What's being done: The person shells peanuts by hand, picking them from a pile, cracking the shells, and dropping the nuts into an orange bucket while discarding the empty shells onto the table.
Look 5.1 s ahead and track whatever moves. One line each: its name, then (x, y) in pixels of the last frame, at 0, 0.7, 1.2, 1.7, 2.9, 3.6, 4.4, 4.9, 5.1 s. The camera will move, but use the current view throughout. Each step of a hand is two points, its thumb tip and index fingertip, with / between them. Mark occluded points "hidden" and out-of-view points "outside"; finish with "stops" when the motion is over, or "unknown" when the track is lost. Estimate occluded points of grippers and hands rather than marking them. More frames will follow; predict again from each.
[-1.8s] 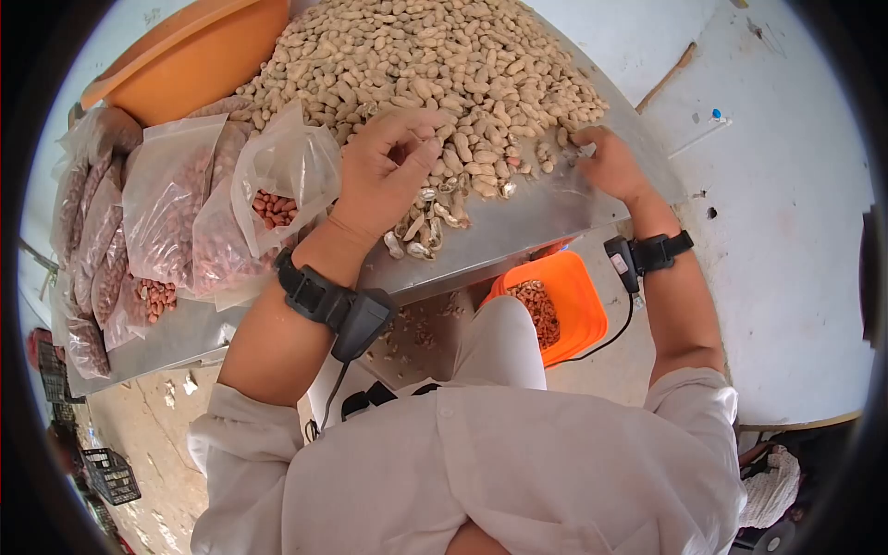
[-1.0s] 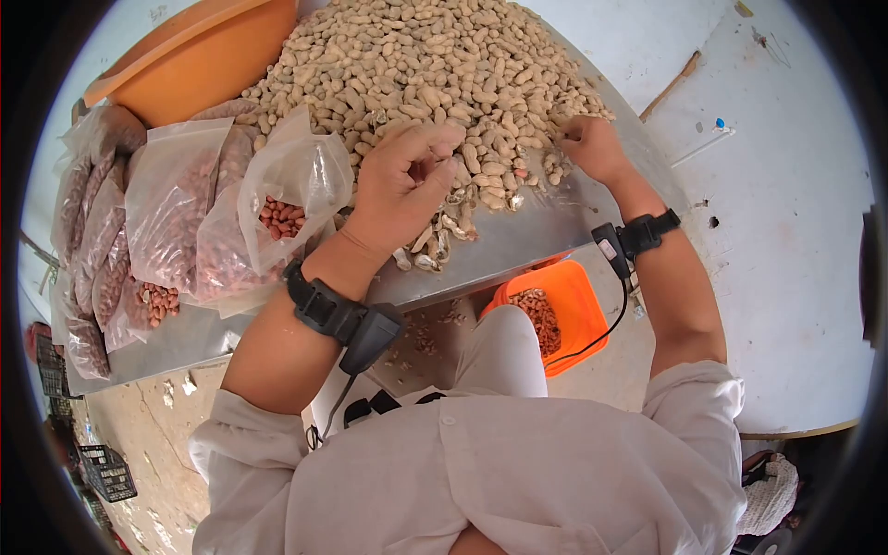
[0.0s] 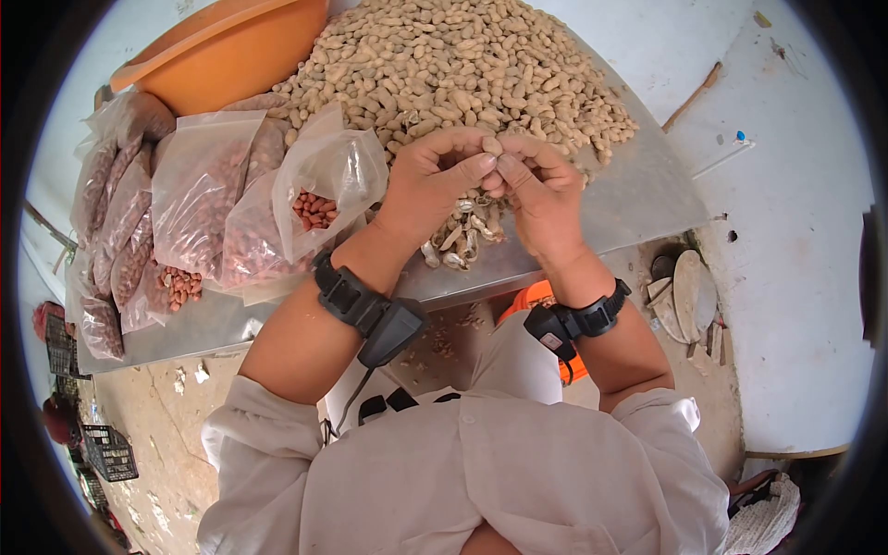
peanut in shell: hidden hidden hidden hidden hidden (583, 168) (500, 164) (499, 165) (497, 177)
left hand: (488, 159)/(498, 148) (486, 159)/(492, 161) (480, 155)/(484, 161) (478, 152)/(487, 168) (491, 188)/(499, 171) (497, 189)/(506, 172) (490, 170)/(491, 155) (497, 178)/(503, 166) (495, 181)/(497, 174)
right hand: (502, 165)/(498, 140) (487, 170)/(477, 142) (475, 165)/(463, 143) (488, 167)/(477, 140) (552, 164)/(543, 154) (583, 177)/(578, 171) (513, 163)/(500, 155) (516, 169)/(498, 149) (496, 182)/(482, 158)

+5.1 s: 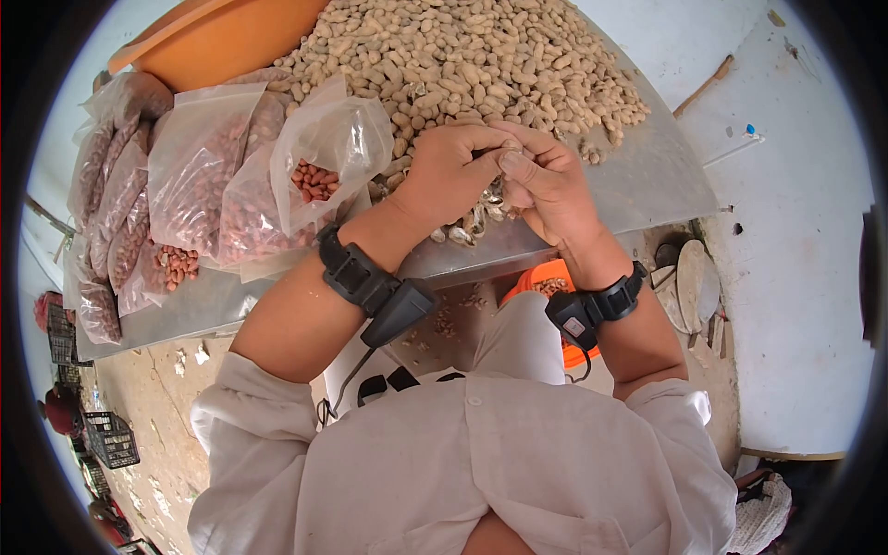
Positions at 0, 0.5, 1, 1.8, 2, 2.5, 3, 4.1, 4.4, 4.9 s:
peanut in shell: hidden hidden hidden hidden hidden (594, 153) (578, 133) (492, 145) (512, 146) (516, 142)
right hand: (507, 154)/(493, 129) (529, 133)/(505, 124) (531, 131)/(506, 149) (526, 153)/(520, 169) (529, 149)/(518, 164) (608, 157)/(604, 148) (588, 138)/(570, 128) (502, 145)/(479, 127) (525, 135)/(491, 122) (524, 145)/(496, 119)

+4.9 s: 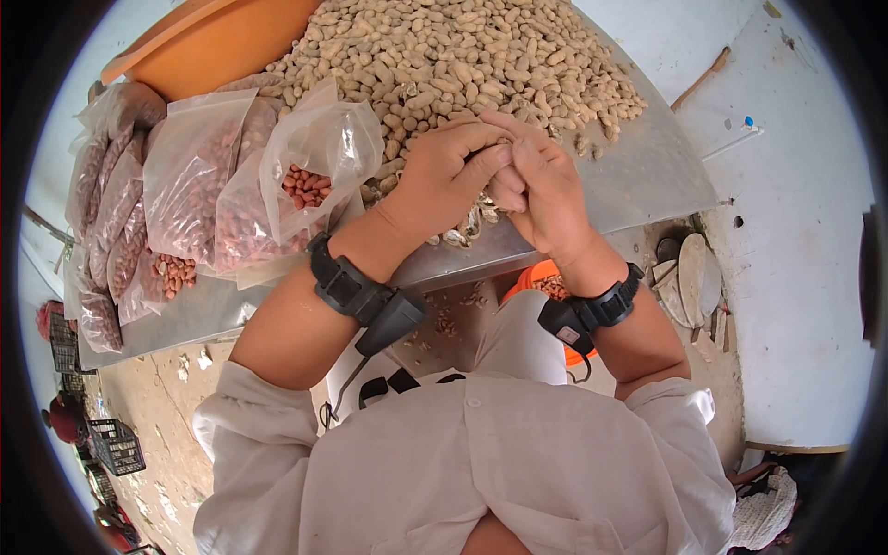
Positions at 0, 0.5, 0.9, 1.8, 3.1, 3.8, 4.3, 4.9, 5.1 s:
peanut in shell: (508, 142) (506, 150) (524, 149) hidden hidden hidden hidden hidden hidden
peanut in shell: hidden hidden hidden hidden (618, 129) (519, 148) (510, 148) stops
left hand: (506, 156)/(509, 146) (502, 154)/(511, 156) (498, 141)/(516, 155) (499, 144)/(508, 132) (501, 172)/(511, 154) (513, 169)/(524, 130) (510, 162)/(511, 152) stops
right hand: (516, 144)/(487, 118) (491, 162)/(482, 134) (501, 161)/(499, 135) (536, 145)/(513, 157) (609, 135)/(620, 137) (537, 164)/(514, 145) (506, 164)/(489, 136) (515, 132)/(491, 139) (516, 130)/(498, 144)

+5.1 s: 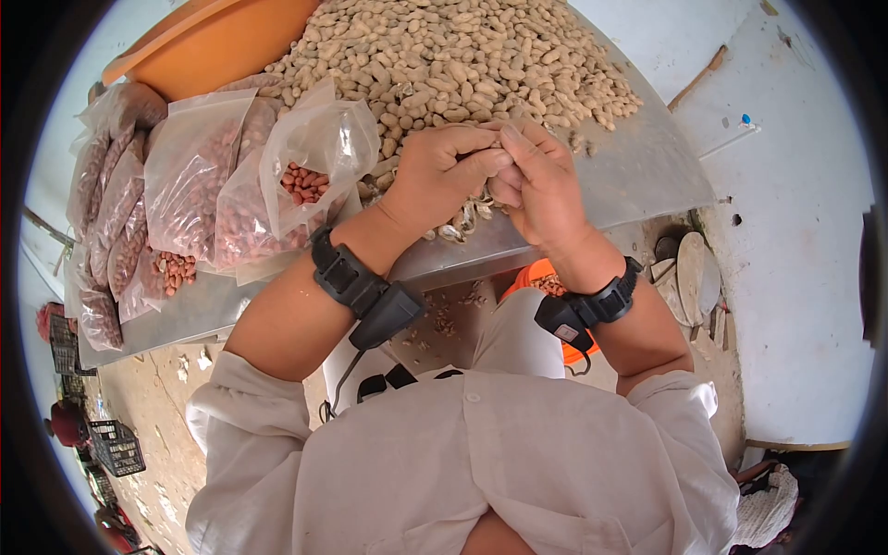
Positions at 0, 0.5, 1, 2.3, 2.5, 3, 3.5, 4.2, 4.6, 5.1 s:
left hand: (501, 159)/(504, 149) (497, 147)/(500, 146) (485, 130)/(496, 138) (489, 155)/(489, 143) (493, 160)/(493, 133) (486, 159)/(490, 137) (484, 148)/(495, 134) (485, 146)/(492, 124) (487, 138)/(491, 121) (497, 143)/(501, 116)
right hand: (508, 126)/(491, 140) (509, 120)/(485, 116) (514, 113)/(496, 123) (545, 68)/(527, 72) (383, 80)/(381, 104) (288, 118)/(284, 129) (573, 127)/(566, 118) (524, 135)/(519, 125) (507, 133)/(501, 121) (495, 138)/(492, 129)

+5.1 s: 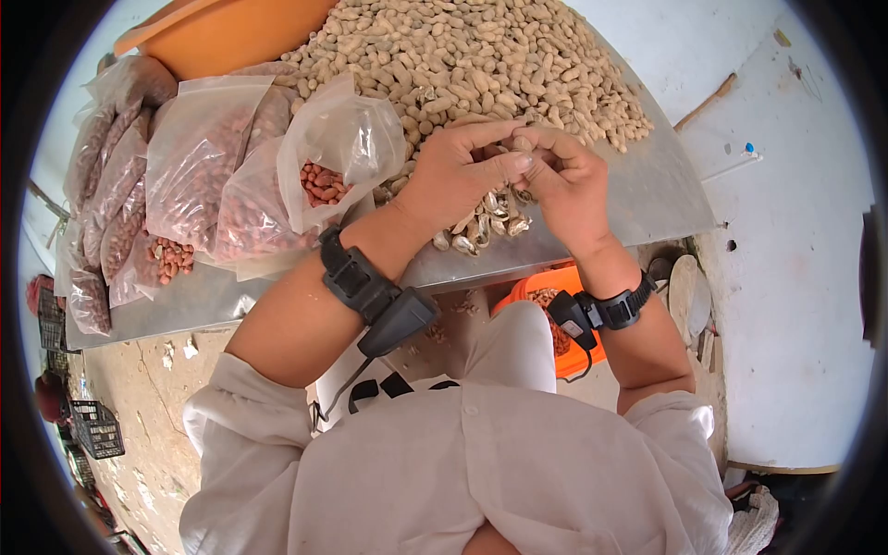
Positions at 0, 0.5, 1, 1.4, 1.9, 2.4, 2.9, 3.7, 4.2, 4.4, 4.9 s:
peanut in shell: (520, 146) (518, 144) (517, 144) (522, 149) (512, 166) hidden hidden hidden hidden hidden hidden
peanut in shell: hidden hidden hidden hidden hidden hidden (546, 140) (521, 128) (525, 138) (525, 144) (518, 127)
left hand: (524, 160)/(528, 133) (519, 153)/(521, 142) (510, 140)/(517, 142) (512, 153)/(518, 134) (515, 179)/(527, 160) (501, 147)/(505, 137) (503, 158)/(502, 150) (512, 144)/(516, 129) (523, 148)/(526, 129) (525, 156)/(529, 150) (511, 136)/(520, 124)
right hand: (520, 154)/(517, 144) (516, 157)/(512, 151) (514, 158)/(507, 133) (530, 143)/(519, 135) (538, 150)/(514, 140) (535, 158)/(526, 143) (550, 144)/(559, 145) (536, 134)/(524, 126) (533, 135)/(512, 143) (522, 136)/(506, 144) (518, 125)/(497, 128)

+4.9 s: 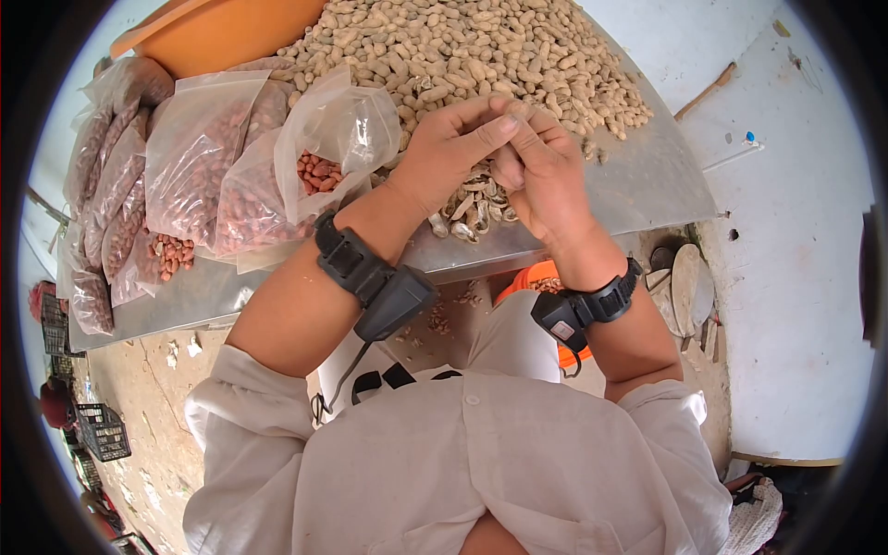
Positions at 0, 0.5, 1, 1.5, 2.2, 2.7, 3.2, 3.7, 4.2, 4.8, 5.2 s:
peanut in shell: (515, 112) (516, 112) (512, 118) (518, 127) (503, 126) hidden hidden hidden hidden hidden hidden
left hand: (508, 121)/(517, 110) (501, 118)/(514, 127) (501, 115)/(511, 127) (514, 135)/(517, 119) (495, 115)/(509, 109) (489, 140)/(489, 141) (509, 145)/(508, 122) (472, 113)/(483, 102) stops
right hand: (515, 110)/(494, 114) (509, 121)/(492, 116) (501, 131)/(502, 107) (528, 118)/(510, 126) (534, 120)/(515, 133) (518, 144)/(511, 143) (390, 40)/(381, 67) (524, 95)/(520, 94) (499, 170)/(495, 158) (484, 166)/(486, 159) (486, 164)/(488, 160)

